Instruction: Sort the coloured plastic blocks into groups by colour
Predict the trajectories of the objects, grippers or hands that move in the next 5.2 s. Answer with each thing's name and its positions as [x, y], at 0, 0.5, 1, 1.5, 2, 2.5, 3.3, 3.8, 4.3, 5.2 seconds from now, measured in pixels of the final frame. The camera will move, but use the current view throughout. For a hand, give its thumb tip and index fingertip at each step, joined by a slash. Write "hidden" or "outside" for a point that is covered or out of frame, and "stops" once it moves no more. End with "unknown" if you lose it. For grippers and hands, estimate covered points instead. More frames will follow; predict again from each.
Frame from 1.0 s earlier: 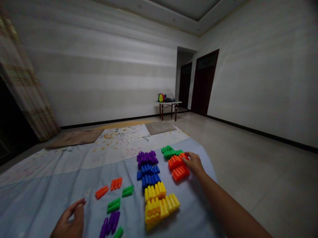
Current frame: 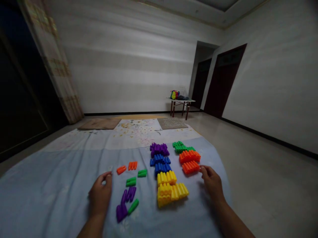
orange three-stud block: [133, 165] [133, 165] [133, 165] [133, 165] [133, 165] [133, 165] [133, 166] [151, 161] [171, 156] hidden
left hand: [109, 176]/[110, 174] [117, 178]/[117, 170] [120, 178]/[119, 173] [119, 174]/[121, 166] [118, 173]/[117, 168] unknown
right hand: [202, 167]/[199, 168] [195, 173]/[194, 175] [195, 171]/[193, 175] [195, 173]/[193, 175] [196, 172]/[193, 174] [196, 172]/[194, 174] [196, 172]/[193, 175] [197, 170]/[194, 174] [199, 168]/[196, 174] [199, 168]/[197, 174]

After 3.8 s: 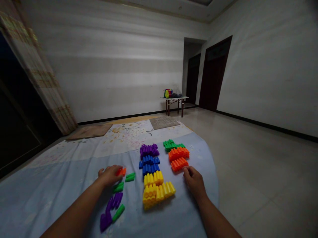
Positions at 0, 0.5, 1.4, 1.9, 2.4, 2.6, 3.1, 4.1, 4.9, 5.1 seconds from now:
orange two-stud block: hidden [112, 178] [112, 178] [112, 178] [114, 172] [139, 158] [177, 157] hidden hidden hidden
orange three-stud block: [139, 165] [158, 156] hidden hidden hidden hidden hidden hidden hidden hidden

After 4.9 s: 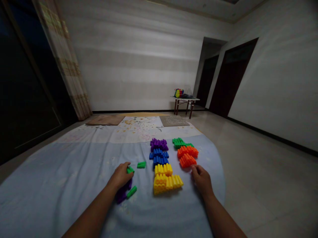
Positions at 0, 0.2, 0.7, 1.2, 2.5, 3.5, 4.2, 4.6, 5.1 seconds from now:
green two-stud block: [130, 170] [130, 170] [131, 169] [132, 170] hidden [185, 142] hidden hidden hidden
green two-stud block: [142, 165] [142, 165] [142, 165] [142, 165] [142, 165] [142, 165] [142, 165] [141, 163] [150, 146]

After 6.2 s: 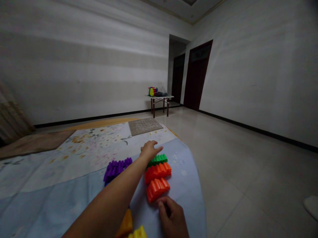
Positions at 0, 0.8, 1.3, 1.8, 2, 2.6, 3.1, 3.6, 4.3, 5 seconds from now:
purple two-stud block: hidden outside outside [62, 233] [62, 233] [75, 211] [55, 219] [52, 217] [101, 162] [124, 159]
left hand: [161, 148]/[157, 145] outside outside/[74, 224] outside outside [77, 218]/[82, 202] [57, 217]/[61, 203] [49, 228]/[60, 216] [102, 168]/[105, 159] [125, 165]/[125, 156]
right hand: [160, 202]/[156, 207] [160, 211]/[160, 209] [159, 211]/[160, 209] [159, 211]/[160, 210] [159, 212]/[159, 210] [159, 211]/[159, 209] [158, 211]/[158, 210] [159, 209]/[158, 208] stops

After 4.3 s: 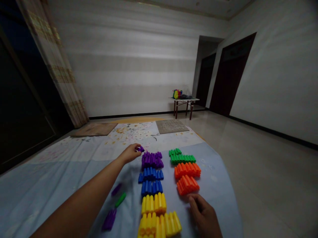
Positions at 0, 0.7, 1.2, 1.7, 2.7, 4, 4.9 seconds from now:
purple two-stud block: [140, 149] [155, 150] hidden hidden hidden hidden hidden
purple two-stud block: [109, 219] [109, 219] [109, 219] [109, 219] [109, 219] [137, 157] [145, 155]
left hand: [141, 153]/[142, 147] [156, 156]/[156, 149] [154, 151]/[152, 146] [152, 164]/[152, 152] [116, 193]/[120, 182] [137, 164]/[138, 156] [149, 147]/[147, 144]

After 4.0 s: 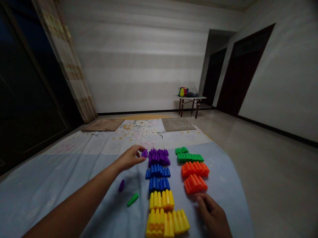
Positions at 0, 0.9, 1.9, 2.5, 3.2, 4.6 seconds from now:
purple two-stud block: [145, 153] [151, 152] hidden hidden hidden hidden
purple single-stud block: [122, 185] hidden hidden [126, 185] [156, 145] hidden
left hand: [145, 160]/[145, 152] [155, 144]/[153, 141] unknown

